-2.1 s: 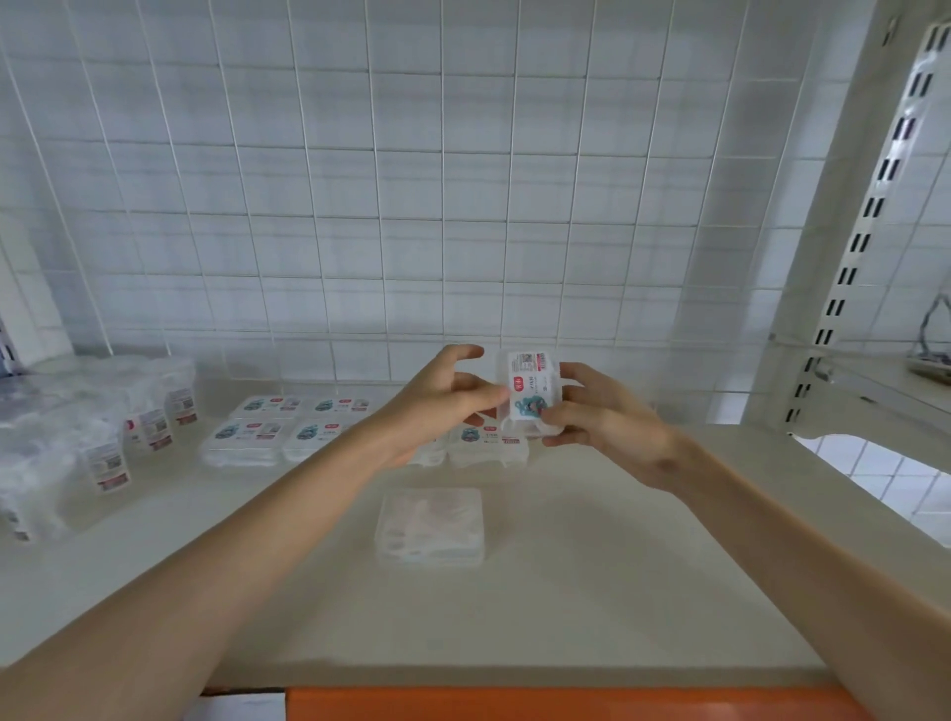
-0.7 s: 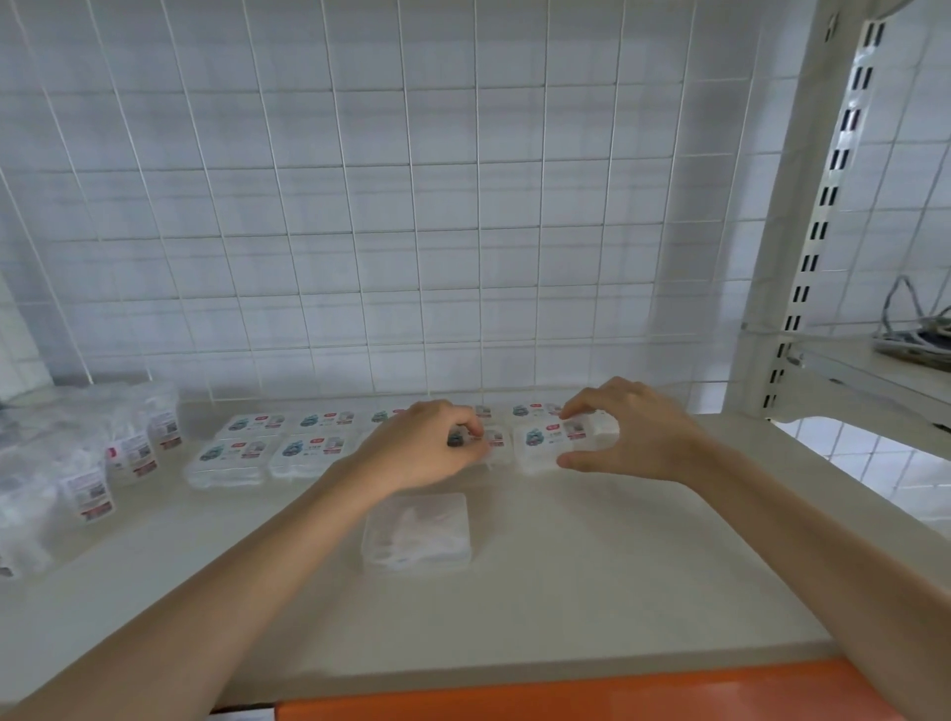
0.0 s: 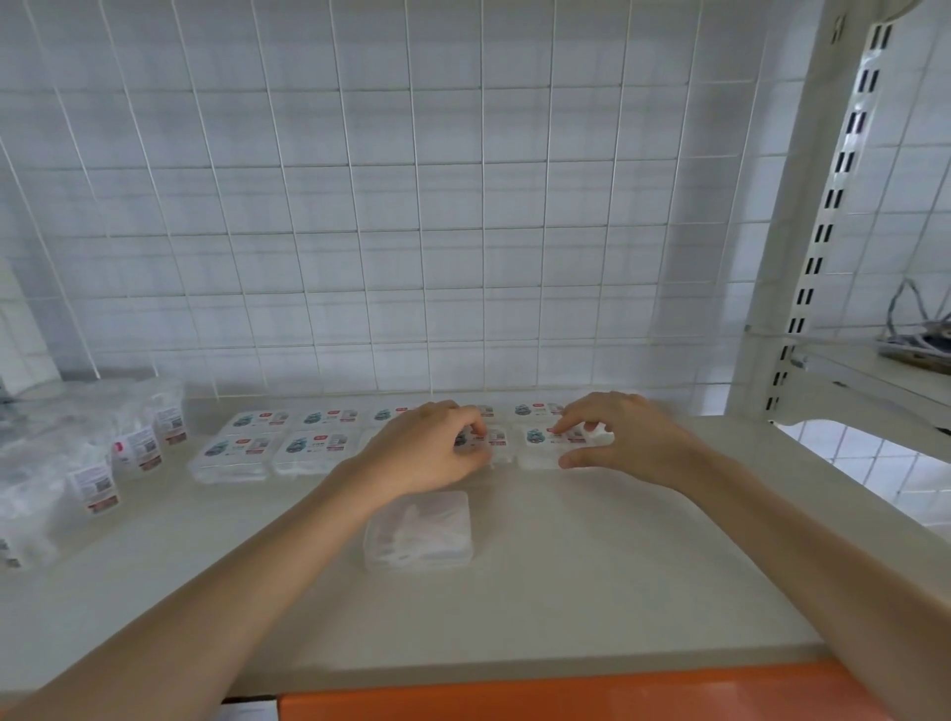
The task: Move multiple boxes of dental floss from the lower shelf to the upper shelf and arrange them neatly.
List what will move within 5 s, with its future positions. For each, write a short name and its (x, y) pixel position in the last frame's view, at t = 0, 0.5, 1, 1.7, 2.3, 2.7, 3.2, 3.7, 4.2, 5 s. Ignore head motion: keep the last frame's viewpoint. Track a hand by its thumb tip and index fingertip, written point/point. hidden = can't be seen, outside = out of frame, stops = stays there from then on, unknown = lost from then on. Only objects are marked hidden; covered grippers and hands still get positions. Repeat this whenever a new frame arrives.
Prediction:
clear dental floss box: (419, 531) (419, 531) (502, 430) (529, 404) (522, 393) (530, 404) (530, 413) (532, 399) (572, 411) (635, 445)
left hand: (492, 445)/(486, 433) (472, 547)/(454, 471) (513, 473)/(503, 399) (514, 371)/(492, 372) (483, 371)/(498, 381) (503, 396)/(510, 363) (518, 401)/(516, 381) (503, 397)/(506, 382) (547, 413)/(529, 378) (552, 471)/(552, 430)
right hand: (556, 467)/(551, 435) (540, 441)/(547, 437) (546, 402)/(541, 415) (558, 399)/(551, 378) (559, 405)/(556, 375) (576, 373)/(567, 367) (547, 409)/(541, 378) (541, 431)/(552, 360) (570, 434)/(575, 386) (644, 464)/(644, 425)

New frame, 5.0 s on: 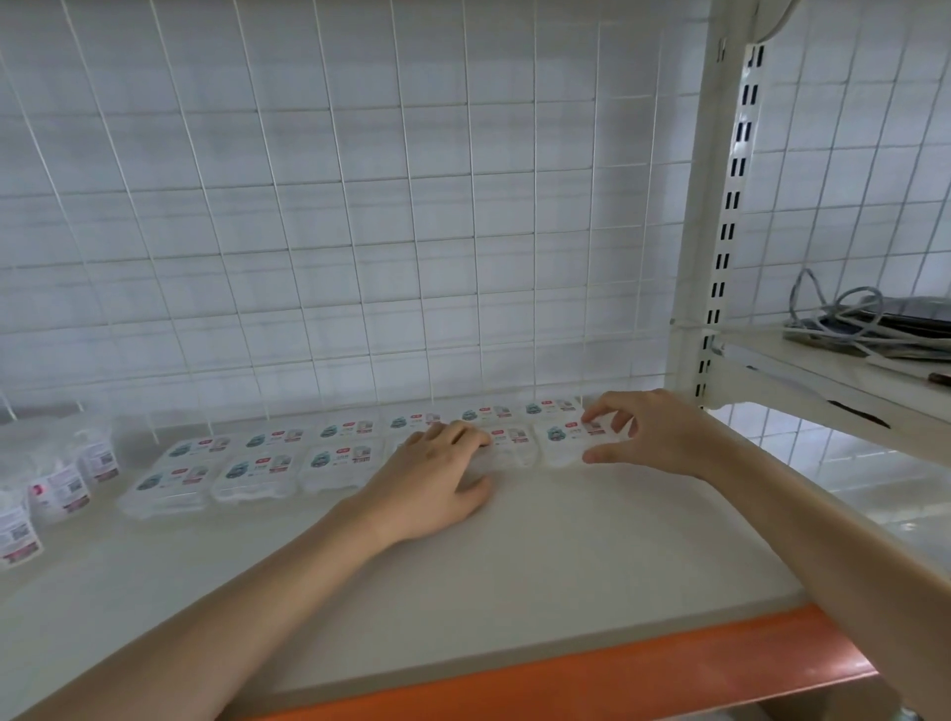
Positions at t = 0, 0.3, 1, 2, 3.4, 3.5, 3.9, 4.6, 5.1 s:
left hand: (496, 472)/(495, 433) (495, 473)/(496, 433) (498, 481)/(489, 434) outside outside/(366, 714) outside outside outside outside
right hand: (582, 457)/(582, 420) (573, 457)/(574, 430) (566, 460)/(564, 407) outside outside outside outside outside outside

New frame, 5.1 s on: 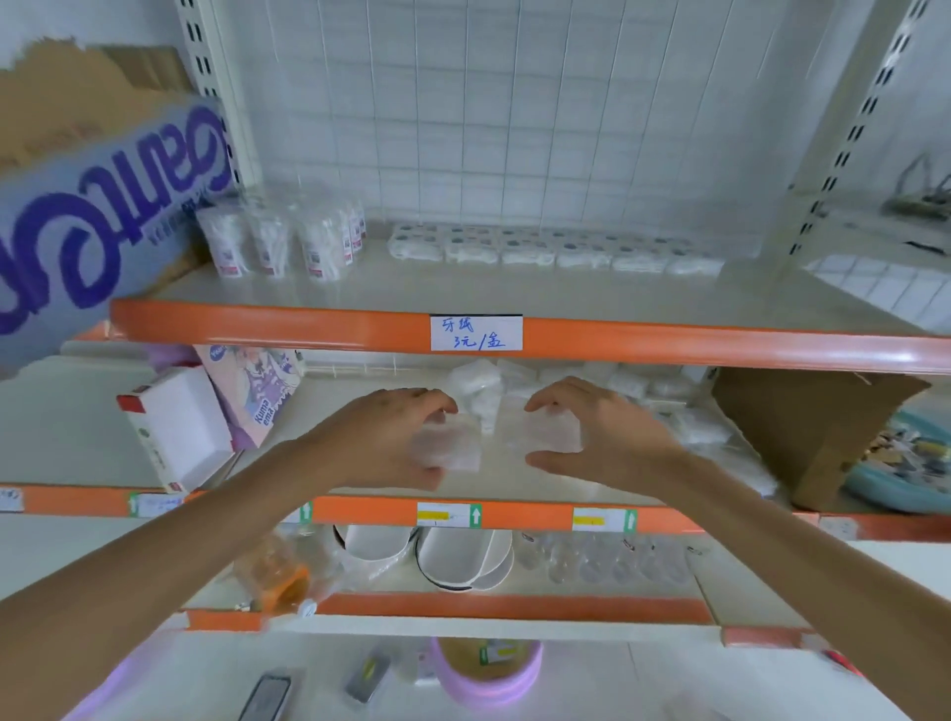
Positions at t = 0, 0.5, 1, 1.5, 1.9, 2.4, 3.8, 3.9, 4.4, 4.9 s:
clear dental floss box: (447, 443) (426, 322) (461, 241) (463, 238) (464, 210) (470, 199) (478, 208) (477, 203) (461, 209) (459, 228)
clear dental floss box: (541, 430) (576, 287) (589, 278) (563, 288) stops
left hand: (441, 470)/(453, 408) (430, 356)/(446, 294) (465, 268)/(471, 215) (471, 260)/(471, 218) (473, 236)/(470, 193) (439, 166)/(442, 200) (460, 190)/(458, 184) (465, 200)/(463, 190) (440, 194)/(462, 192) (453, 246)/(465, 211)
right hand: (527, 456)/(525, 408) (551, 316)/(551, 268) (574, 284)/(574, 245) (535, 242)/(536, 238) (469, 190)/(474, 199) (485, 189)/(484, 179) (482, 194)/(477, 183) (489, 195)/(481, 185) (465, 226)/(470, 177) (462, 238)/(471, 203)

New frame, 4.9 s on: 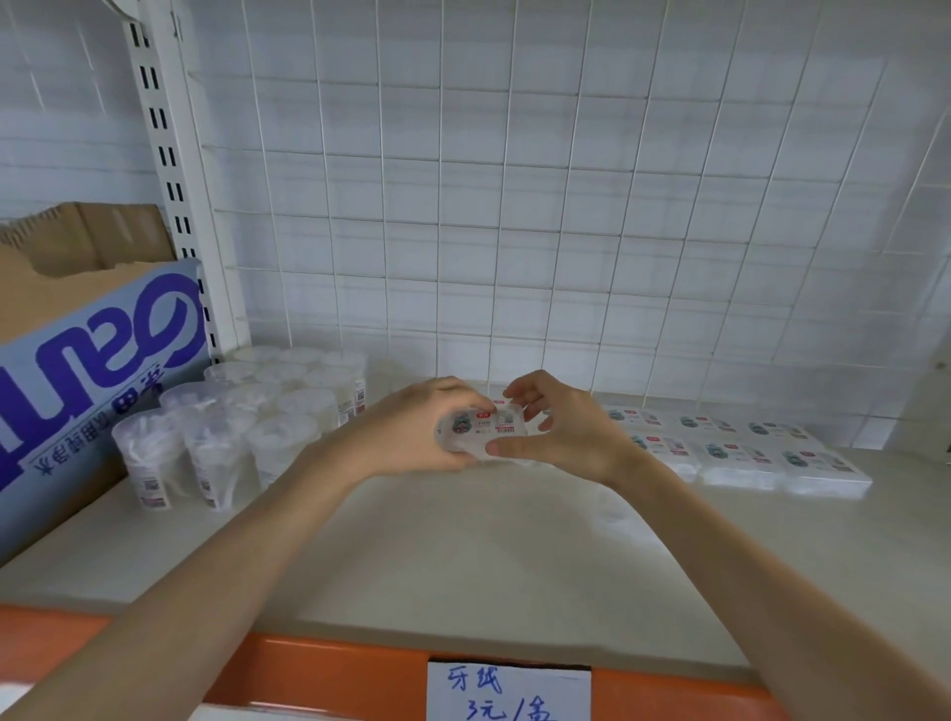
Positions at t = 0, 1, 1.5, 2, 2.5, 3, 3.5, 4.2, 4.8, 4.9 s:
clear dental floss box: (484, 430) (432, 470) stops
clear dental floss box: (629, 519) (629, 519) (629, 519) (629, 519) (629, 519) (649, 513) (589, 444) (497, 396) (491, 397) (492, 404)
left hand: (475, 456)/(493, 403) (425, 478)/(445, 447) (436, 478)/(433, 449) (429, 475)/(456, 437) (430, 481)/(461, 445) (458, 492)/(464, 423) (473, 444)/(476, 425) (483, 393)/(480, 378) (456, 360)/(467, 393) (467, 381)/(472, 398)
right hand: (488, 450)/(502, 393) (496, 430)/(502, 417) (496, 437)/(500, 429) (501, 436)/(503, 427) (517, 425)/(513, 424) (617, 532)/(608, 465) (584, 486)/(568, 410) (543, 374)/(537, 365) (520, 408)/(518, 371) (519, 412)/(513, 377)

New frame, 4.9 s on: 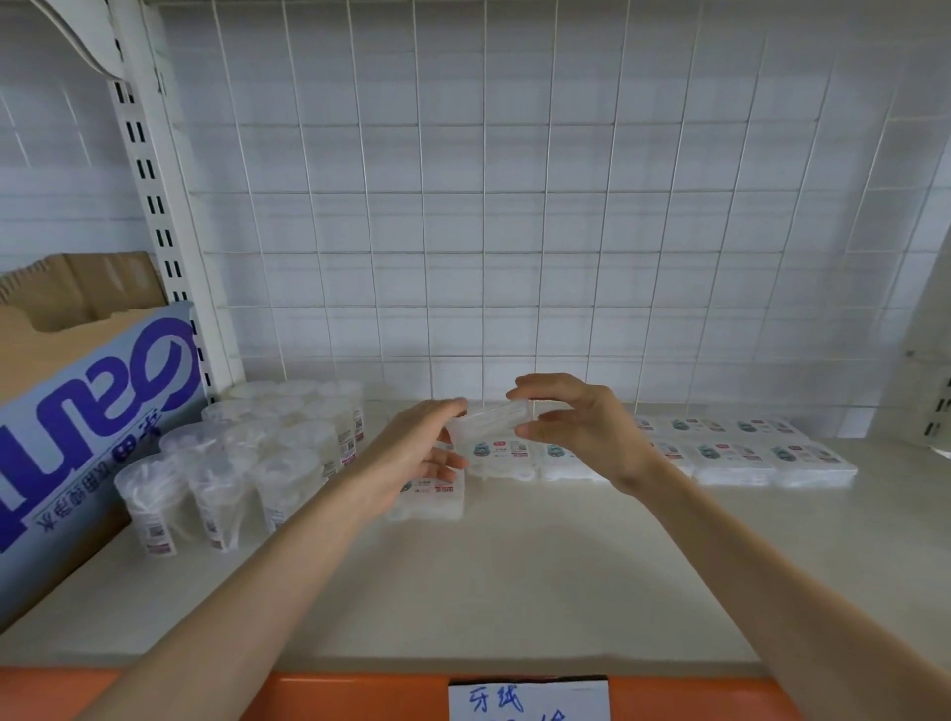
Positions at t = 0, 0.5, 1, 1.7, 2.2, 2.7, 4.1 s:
clear dental floss box: (489, 422) (490, 418) (503, 431) (505, 434) (513, 484) (506, 489) hidden
left hand: (463, 403)/(470, 418) (462, 415)/(463, 388) (474, 401)/(478, 395) (471, 414)/(474, 392) (459, 510)/(452, 458) (435, 503)/(450, 458) (709, 696)/(669, 536)
right hand: (517, 429)/(509, 395) (529, 425)/(517, 393) (521, 411)/(513, 386) (496, 459)/(500, 413) (504, 502)/(498, 449) (495, 509)/(489, 474) (813, 680)/(780, 606)

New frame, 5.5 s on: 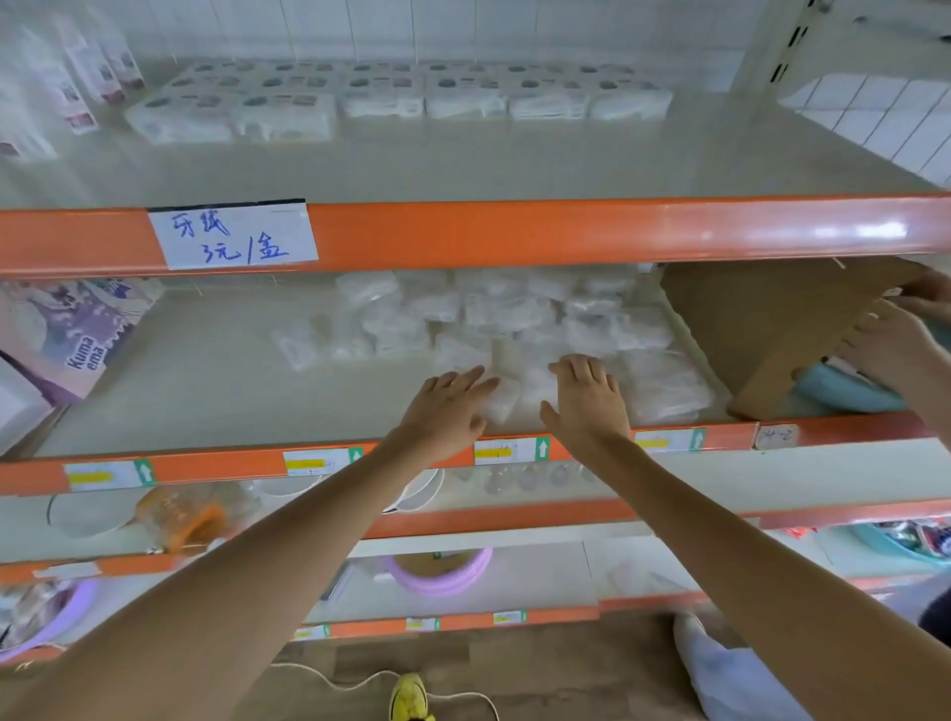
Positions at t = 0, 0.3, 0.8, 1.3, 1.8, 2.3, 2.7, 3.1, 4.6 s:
clear dental floss box: (496, 397) (487, 400) (449, 405) (403, 399) (362, 389) (300, 213) (314, 85) (349, 46) (351, 31)
clear dental floss box: (553, 387) (553, 387) (544, 389) (507, 395) (482, 396) (519, 182) (533, 144) (534, 167) (534, 167)
left hand: (482, 414)/(495, 371) (482, 412)/(484, 378) (445, 428)/(441, 377) (400, 428)/(396, 370) (355, 429)/(353, 354) (287, 262)/(302, 156) (310, 111)/(304, 18) (341, 50)/outside outside/(312, 9)
right hand: (547, 402)/(553, 367) (548, 403)/(554, 376) (534, 397)/(550, 373) (498, 410)/(508, 379) (481, 424)/(472, 369) (513, 225)/(501, 132) (503, 162)/(504, 103) (445, 25)/(472, 68) (344, 9)/outside

